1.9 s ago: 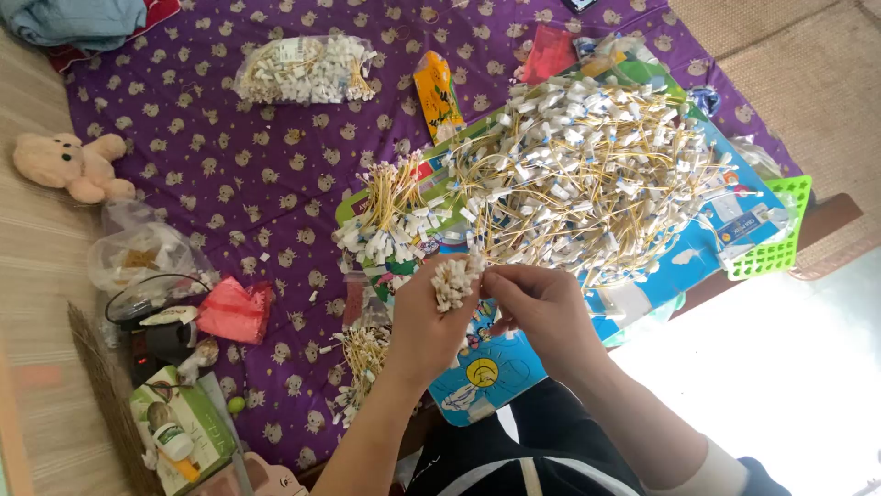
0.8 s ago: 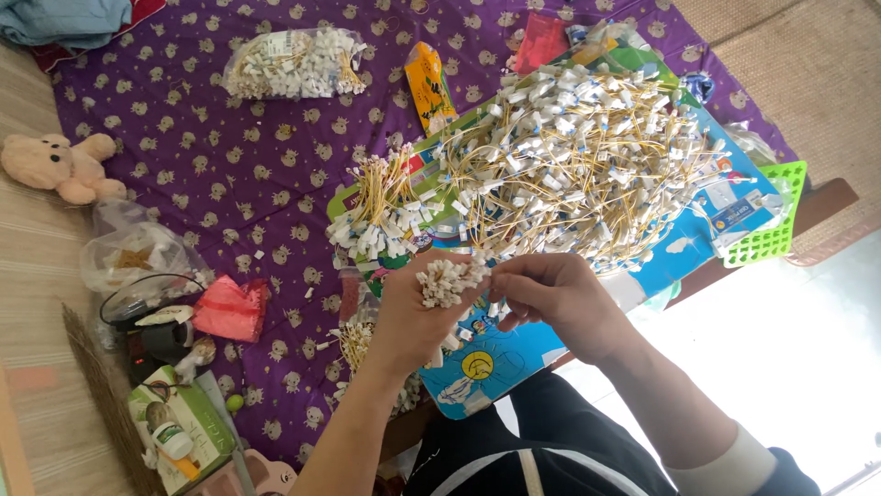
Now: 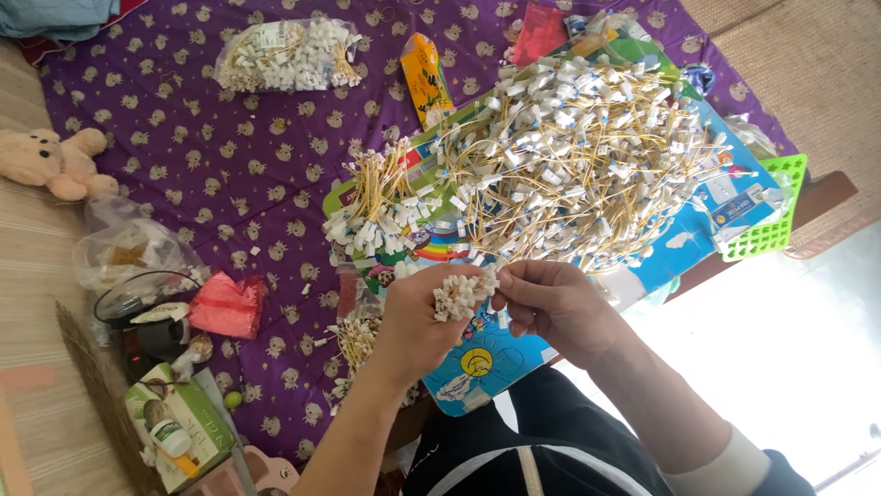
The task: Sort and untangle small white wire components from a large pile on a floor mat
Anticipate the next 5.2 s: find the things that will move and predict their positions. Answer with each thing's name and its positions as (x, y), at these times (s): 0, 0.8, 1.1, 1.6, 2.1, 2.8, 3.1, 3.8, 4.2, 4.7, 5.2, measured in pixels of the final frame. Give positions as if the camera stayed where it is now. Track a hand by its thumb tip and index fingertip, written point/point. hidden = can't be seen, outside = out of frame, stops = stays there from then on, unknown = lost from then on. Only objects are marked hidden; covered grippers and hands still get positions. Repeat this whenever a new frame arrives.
bundle of yellow wires with white connectors: (460, 296) (448, 275) (420, 289) (420, 262) (433, 250) (439, 286) (448, 293) (442, 298) (442, 300) (448, 309) (451, 312)
few yellow wires with white connectors: hidden hidden hidden (541, 230) (514, 270) (485, 278) (483, 276) (480, 277) (479, 279) hidden hidden
left hand: (482, 290)/(485, 269) (480, 288)/(484, 277) (461, 305)/(453, 311) (435, 276)/(421, 271) (455, 263)/(439, 267) (471, 274)/(477, 260) (471, 285)/(472, 262) (464, 280)/(475, 265) (466, 284)/(475, 268) stops
right hand: (498, 280)/(490, 286) (480, 285)/(479, 294) (528, 253)/(519, 250) (552, 213)/(551, 205) (522, 257)/(519, 250) (491, 273)/(482, 262) (490, 280)/(486, 258) (486, 275)/(481, 287) (488, 279)/(481, 289) stops

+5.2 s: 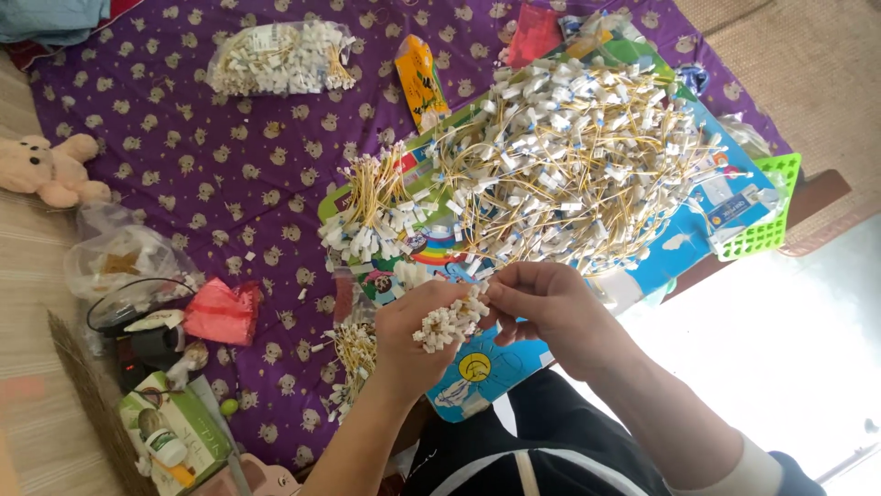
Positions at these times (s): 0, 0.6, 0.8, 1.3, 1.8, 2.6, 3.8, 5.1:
bundle of yellow wires with white connectors: (449, 324) (423, 290) (332, 283) (360, 279) (426, 263) (407, 251) (413, 299) (426, 314)
few yellow wires with white connectors: hidden hidden hidden hidden (480, 233) (477, 293) (447, 276) (460, 286)
left hand: (463, 299)/(478, 281) (468, 308)/(457, 287) (373, 279)/(375, 282) (397, 259)/(368, 306) (440, 273)/(427, 274) (429, 247)/(419, 275) (438, 285)/(437, 270) (439, 308)/(449, 277)
right hand: (484, 292)/(482, 304) (504, 277)/(493, 280) (511, 295)/(509, 292) (467, 263)/(469, 268) (474, 229)/(481, 222) (482, 268)/(475, 274) (452, 277)/(442, 276) (464, 292)/(459, 301)

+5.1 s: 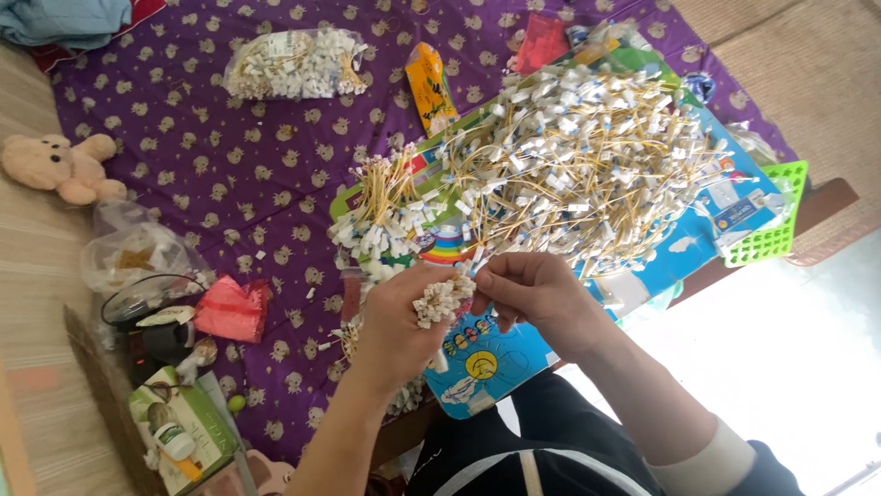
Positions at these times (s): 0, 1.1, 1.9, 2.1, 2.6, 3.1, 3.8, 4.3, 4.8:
bundle of yellow wires with white connectors: (440, 300) (432, 277) (430, 253) (447, 254) (413, 241) (430, 295) (438, 290) (433, 292) (431, 305)
few yellow wires with white connectors: hidden hidden (562, 191) (593, 207) (531, 251) (479, 296) (487, 298) (486, 301) (482, 303)
left hand: (453, 296)/(464, 265) (463, 288)/(464, 269) (435, 262)/(427, 259) (445, 264)/(441, 258) (438, 252)/(435, 265) (469, 292)/(462, 263) (477, 298)/(471, 278) (472, 298)/(469, 285) (462, 301)/(462, 278)
right hand: (478, 280)/(472, 290) (462, 281)/(455, 289) (569, 192)/(563, 181) (604, 209)/(601, 195) (554, 237)/(543, 245) (475, 285)/(466, 289) (489, 301)/(463, 261) (484, 290)/(476, 283) (481, 297)/(473, 299)

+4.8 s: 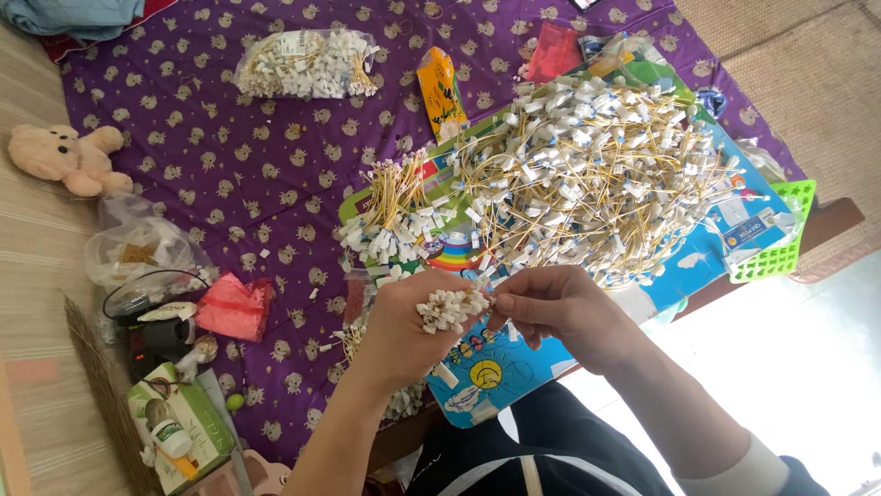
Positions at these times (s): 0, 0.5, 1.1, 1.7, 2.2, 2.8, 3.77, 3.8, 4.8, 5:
bundle of yellow wires with white connectors: (449, 310) (439, 294) (348, 280) (460, 283) (455, 275) (454, 308) (457, 287) (456, 286) (446, 292) (436, 284)
few yellow wires with white connectors: hidden hidden (500, 213) (585, 253) (492, 290) (497, 301) hidden hidden hidden hidden
few yellow wires with white connectors: hidden hidden hidden hidden hidden hidden hidden hidden (591, 229) (601, 255)
left hand: (480, 308)/(481, 285) (478, 320)/(476, 297) (400, 266)/(399, 300) (454, 289)/(457, 285) (484, 284)/(484, 271) (491, 307)/(494, 289) (493, 310)/(489, 290) (495, 308)/(488, 290) (454, 308)/(447, 308) (448, 296)/(432, 270)
right hand: (498, 304)/(488, 305) (491, 305)/(485, 309) (507, 219)/(504, 217) (595, 239)/(591, 242) (494, 280)/(487, 279) (505, 298)/(499, 267) (494, 299)/(483, 302) (491, 300)/(480, 301) (593, 214)/(600, 210) (617, 239)/(611, 232)

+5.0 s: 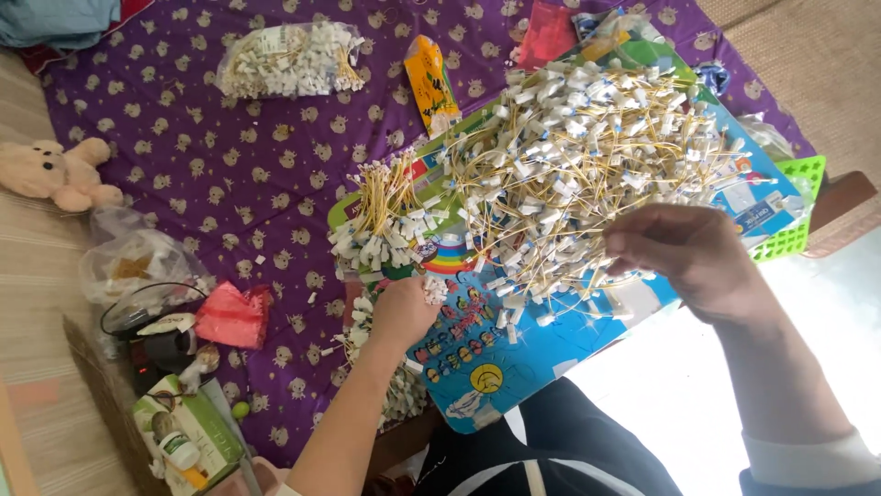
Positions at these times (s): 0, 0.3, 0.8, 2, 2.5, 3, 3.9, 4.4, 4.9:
bundle of yellow wires with white connectors: (429, 291) (449, 297) (436, 301) (450, 335) (459, 341) (450, 311) (448, 281) (466, 280) (440, 275)
few yellow wires with white connectors: (597, 265) (564, 298) (473, 308) (489, 310) hidden hidden hidden hidden hidden
few yellow wires with white connectors: hidden hidden hidden hidden hidden hidden hidden (677, 201) (559, 272)
left hand: (442, 304)/(425, 277) (451, 313)/(447, 298) (479, 320)/(472, 295) (485, 321)/(491, 308) (478, 339)/(491, 309) (492, 335)/(493, 307) (456, 297)/(444, 291) (476, 296)/(460, 290) (477, 295)/(476, 289)
right hand: (613, 248)/(607, 239) (575, 283)/(564, 278) (476, 300)/(466, 309) (496, 313)/(487, 319) (502, 318)/(497, 332) (491, 323)/(482, 324) (613, 222)/(600, 220) (695, 171)/(692, 172) (577, 258)/(557, 261)

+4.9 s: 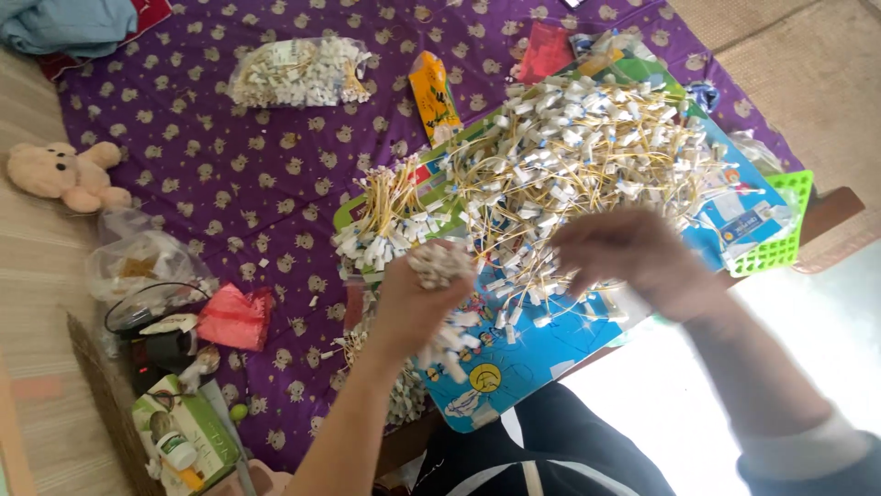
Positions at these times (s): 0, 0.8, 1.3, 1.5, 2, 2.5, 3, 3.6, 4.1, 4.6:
bundle of yellow wires with white connectors: (439, 267) (459, 315) (464, 316) (465, 322) (445, 310) (408, 310) (362, 295) (461, 310) (434, 296) (438, 316)
few yellow wires with white connectors: (551, 265) (499, 306) (499, 301) hidden hidden hidden hidden hidden hidden hidden
few yellow wires with white connectors: hidden hidden hidden hidden hidden hidden (638, 180) (579, 255) (469, 314) (475, 312)
left hand: (473, 287)/(473, 280) (492, 308)/(492, 288) (490, 311)/(492, 284) (491, 317)/(493, 291) (489, 326)/(490, 308) (460, 325)/(441, 306) (413, 304)/(402, 300) (450, 314)/(453, 315) (469, 317)/(464, 298) (471, 314)/(474, 298)
right hand: (567, 251)/(549, 254) (505, 296)/(492, 304) (505, 305)/(497, 312) (501, 309)/(498, 314) (497, 318)/(493, 323) (624, 215)/(604, 213) (645, 178)/(636, 170) (582, 245)/(585, 240) (476, 310)/(469, 310) (482, 309)/(472, 310)

